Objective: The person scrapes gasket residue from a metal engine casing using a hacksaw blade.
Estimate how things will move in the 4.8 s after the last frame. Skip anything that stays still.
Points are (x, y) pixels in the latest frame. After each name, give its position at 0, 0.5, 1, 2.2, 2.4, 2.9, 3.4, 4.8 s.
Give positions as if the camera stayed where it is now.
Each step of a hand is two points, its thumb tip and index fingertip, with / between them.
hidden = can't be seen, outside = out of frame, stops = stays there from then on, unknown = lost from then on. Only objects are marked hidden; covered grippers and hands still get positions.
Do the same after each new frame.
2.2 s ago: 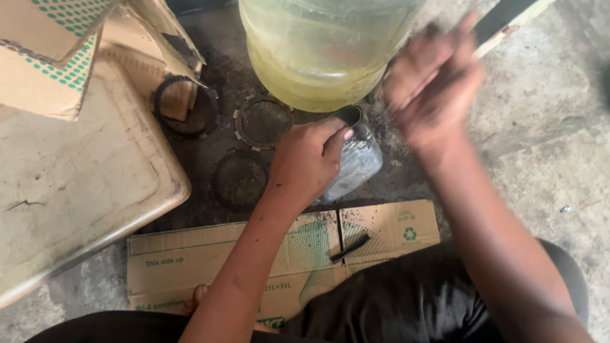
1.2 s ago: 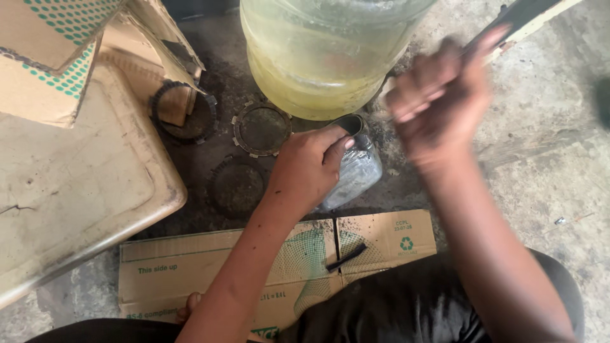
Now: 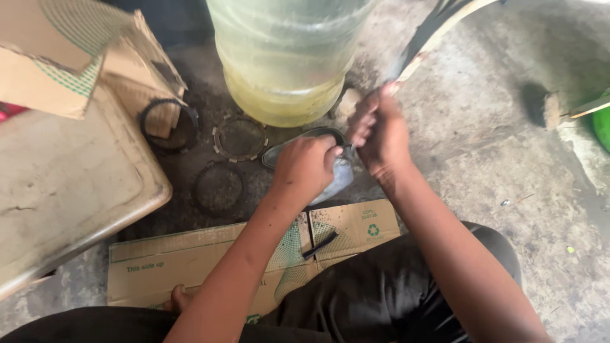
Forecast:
grey metal engine casing: (334, 171) (339, 163) (330, 169) (332, 172) (335, 166) (335, 169) (338, 167) (286, 187)
hacksaw blade: (391, 78) (423, 95) (357, 83) (383, 63) (366, 86) (416, 52) (393, 77) (369, 108)
left hand: (340, 148)/(330, 153) (333, 132)/(325, 139) (325, 134)/(322, 139) (327, 138)/(324, 139) (317, 138)/(318, 123) (314, 141)/(304, 118) (318, 140)/(302, 109) (241, 174)/(245, 167)
right hand: (390, 84)/(377, 109) (437, 90)/(401, 101) (359, 81)/(352, 93) (399, 50)/(376, 79) (361, 77)/(355, 104) (439, 41)/(402, 74) (412, 51)/(390, 86) (386, 75)/(373, 115)

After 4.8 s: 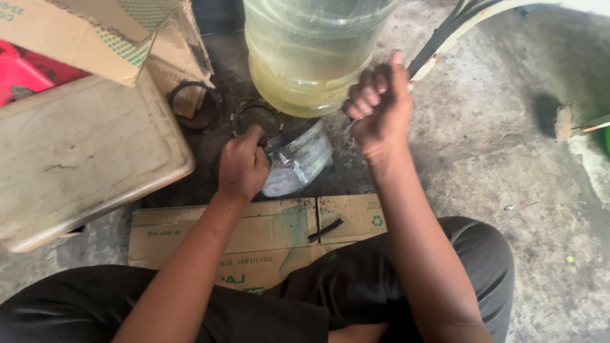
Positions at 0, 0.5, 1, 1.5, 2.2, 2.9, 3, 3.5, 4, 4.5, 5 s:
grey metal engine casing: (297, 159) (293, 156) (283, 165) (273, 168) (271, 168) (292, 136) (297, 134) (293, 145) (300, 145) stops
hacksaw blade: (379, 88) (341, 84) (297, 80) (270, 101) (282, 126) (341, 123) (346, 122) (341, 101) (357, 76) (368, 108) (339, 120)
left hand: (258, 143)/(262, 137) (253, 147)/(258, 143) (253, 145)/(255, 144) (251, 140)/(254, 138) (248, 141)/(254, 136) (255, 148)/(260, 147) (259, 150)/(264, 146) (264, 155)/(268, 148) stops
right hand: (397, 57)/(382, 95) (339, 44)/(330, 90) (266, 80)/(280, 107) (244, 102)/(265, 122) (259, 131)/(273, 152) (326, 126)/(332, 145) (330, 124)/(333, 138) (364, 86)/(331, 132) (370, 85)/(338, 129) (358, 121)/(342, 143) (314, 129)/(317, 121)

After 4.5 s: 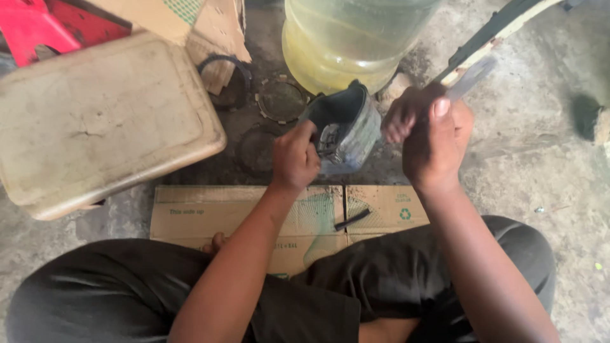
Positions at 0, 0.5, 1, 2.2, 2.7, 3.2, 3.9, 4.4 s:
grey metal engine casing: (343, 129) (341, 130) (338, 122) (331, 121) (328, 116) (343, 122) (348, 119) (346, 123)
hacksaw blade: (453, 92) (407, 106) (390, 117) (372, 110) (344, 123) (390, 112) (389, 116) (385, 121)
left hand: (308, 141)/(312, 131) (304, 142)/(310, 132) (298, 137)/(304, 131) (293, 119)/(312, 137) (274, 121)/(311, 120) (334, 148)/(339, 163) (340, 105)/(338, 128) (337, 102)/(338, 122)
right hand: (445, 105)/(409, 130) (377, 114)/(380, 105) (384, 114)/(385, 113) (369, 106)/(366, 100) (336, 124)/(335, 125) (393, 105)/(386, 118) (389, 114)/(384, 118) (385, 122)/(379, 128)

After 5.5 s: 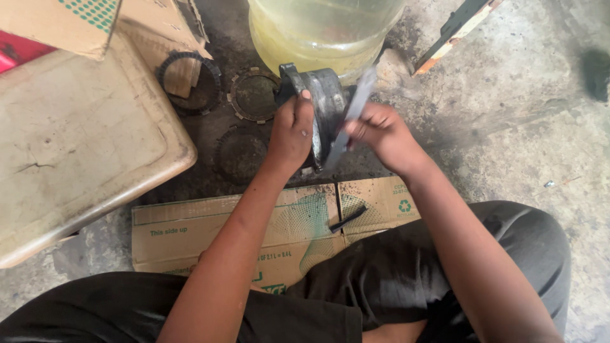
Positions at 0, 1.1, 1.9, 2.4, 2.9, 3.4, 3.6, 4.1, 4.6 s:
hacksaw blade: (351, 117) (365, 110) (387, 112) (409, 81) (362, 117) (401, 97) (354, 136) (361, 123) (350, 138)
right hand: (349, 123)/(346, 127) (366, 100)/(364, 111) (364, 119)/(370, 112) (378, 101)/(379, 103) (350, 125)/(351, 121) (374, 118)/(370, 124) (348, 144)/(344, 148) (343, 138)/(341, 134) (332, 156)/(334, 155)

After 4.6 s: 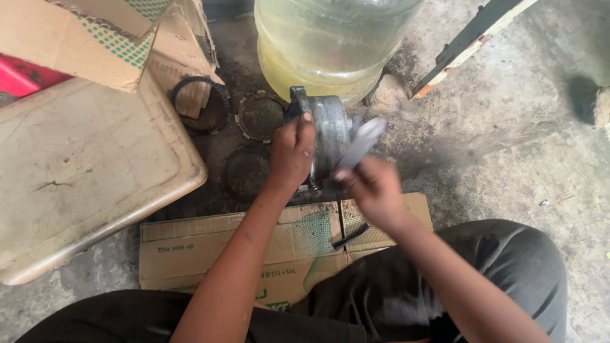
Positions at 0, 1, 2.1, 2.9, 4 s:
hacksaw blade: (353, 155) (361, 155) (351, 134) (357, 134) (353, 143)
right hand: (336, 172)/(337, 171) (348, 163)/(343, 165) (336, 150)/(335, 151) (341, 149)/(339, 149) (337, 154)/(336, 155)

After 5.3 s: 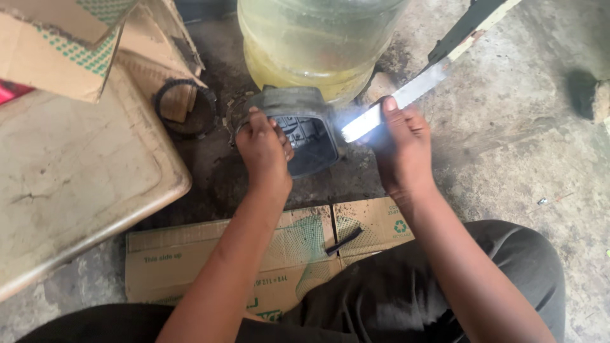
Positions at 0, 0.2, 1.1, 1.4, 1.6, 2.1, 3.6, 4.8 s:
grey metal engine casing: (295, 131) (296, 133) (301, 136) (321, 143) (313, 153) (305, 150) (301, 145) (299, 145)
hacksaw blade: (396, 102) (404, 105) (374, 131) (392, 129) (390, 125) (370, 106) (326, 223) (375, 144)
left hand: (254, 106)/(273, 128) (248, 106)/(265, 126) (263, 112)/(280, 116) (269, 138)/(289, 136) (259, 141)/(283, 125) (248, 147)/(275, 134) (262, 119)/(228, 103) (264, 121)/(233, 105)
right hand: (393, 102)/(385, 118) (401, 102)/(393, 115) (375, 127)/(365, 127) (400, 123)/(385, 127) (394, 123)/(382, 130) (372, 108)/(354, 123) (309, 218)/(300, 192) (349, 157)/(346, 175)

